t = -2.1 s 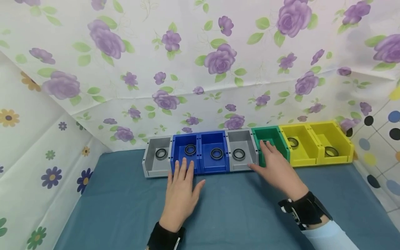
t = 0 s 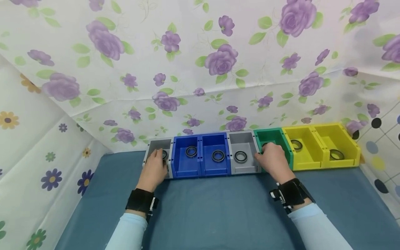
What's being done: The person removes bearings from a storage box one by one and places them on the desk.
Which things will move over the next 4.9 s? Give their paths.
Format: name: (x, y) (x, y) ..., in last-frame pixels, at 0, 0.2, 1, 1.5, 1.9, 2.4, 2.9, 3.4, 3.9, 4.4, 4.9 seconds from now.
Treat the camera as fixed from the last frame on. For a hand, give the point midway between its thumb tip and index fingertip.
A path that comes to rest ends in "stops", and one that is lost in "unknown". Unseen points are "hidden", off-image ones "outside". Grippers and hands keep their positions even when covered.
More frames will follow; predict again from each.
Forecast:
black and silver ring bearing: (163, 155) (164, 155) (162, 152) (161, 152) (163, 154) (165, 158) (163, 156) (159, 155) (173, 170) (176, 181) (171, 188)
left hand: (163, 155) (164, 155) (165, 155) (164, 152) (165, 154) (164, 158) (164, 153) (161, 152) (175, 167) (178, 178) (174, 185)

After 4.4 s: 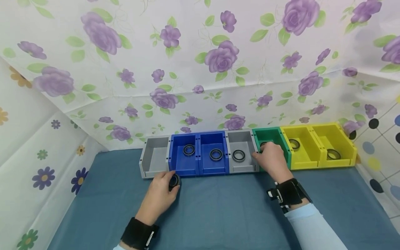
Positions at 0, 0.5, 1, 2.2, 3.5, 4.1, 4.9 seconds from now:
black and silver ring bearing: (174, 181) (169, 188) (167, 189) hidden hidden hidden hidden
left hand: (175, 177) (171, 184) (168, 186) (184, 158) (190, 146) (192, 148) (191, 152)

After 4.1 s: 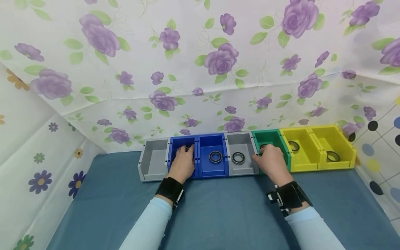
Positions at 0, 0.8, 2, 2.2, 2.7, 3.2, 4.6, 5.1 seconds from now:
black and silver ring bearing: (188, 149) hidden (186, 156) (184, 157) (178, 155) (177, 164) (186, 190) (186, 190)
left hand: (192, 150) (190, 155) (188, 153) (187, 152) (181, 151) (180, 160) (189, 187) (189, 188)

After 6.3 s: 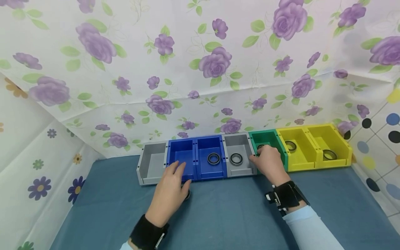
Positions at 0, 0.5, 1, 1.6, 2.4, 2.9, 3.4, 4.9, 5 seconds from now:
black and silver ring bearing: (214, 159) (214, 159) (214, 159) hidden hidden hidden hidden (206, 158) (204, 157)
left hand: (186, 170) (201, 156) (212, 154) (218, 155) (217, 155) (217, 158) (216, 163) (207, 154) (206, 154)

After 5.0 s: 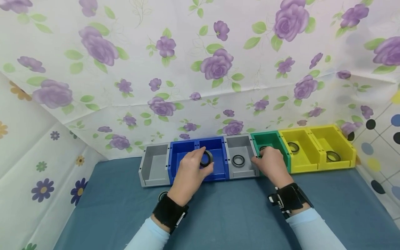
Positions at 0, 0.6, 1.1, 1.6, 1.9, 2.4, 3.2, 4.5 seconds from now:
black and silver ring bearing: (206, 158) (202, 166) (203, 179) (207, 190) (209, 193) stops
left hand: (207, 155) (205, 164) (206, 176) (208, 186) (210, 190) (210, 192) (207, 170) (197, 161)

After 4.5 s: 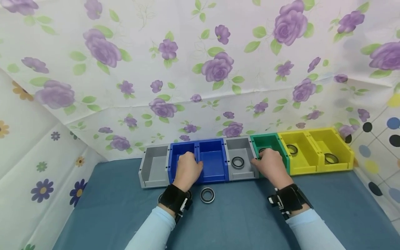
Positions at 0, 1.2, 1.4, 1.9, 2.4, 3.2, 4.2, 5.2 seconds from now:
black and silver ring bearing: (238, 162) (238, 162) (236, 162) (235, 161) (236, 164) (239, 161) (228, 181) (225, 193)
right hand: (252, 161) (231, 159) (231, 160) (232, 164) (232, 166) (232, 159) (221, 180) (219, 193)

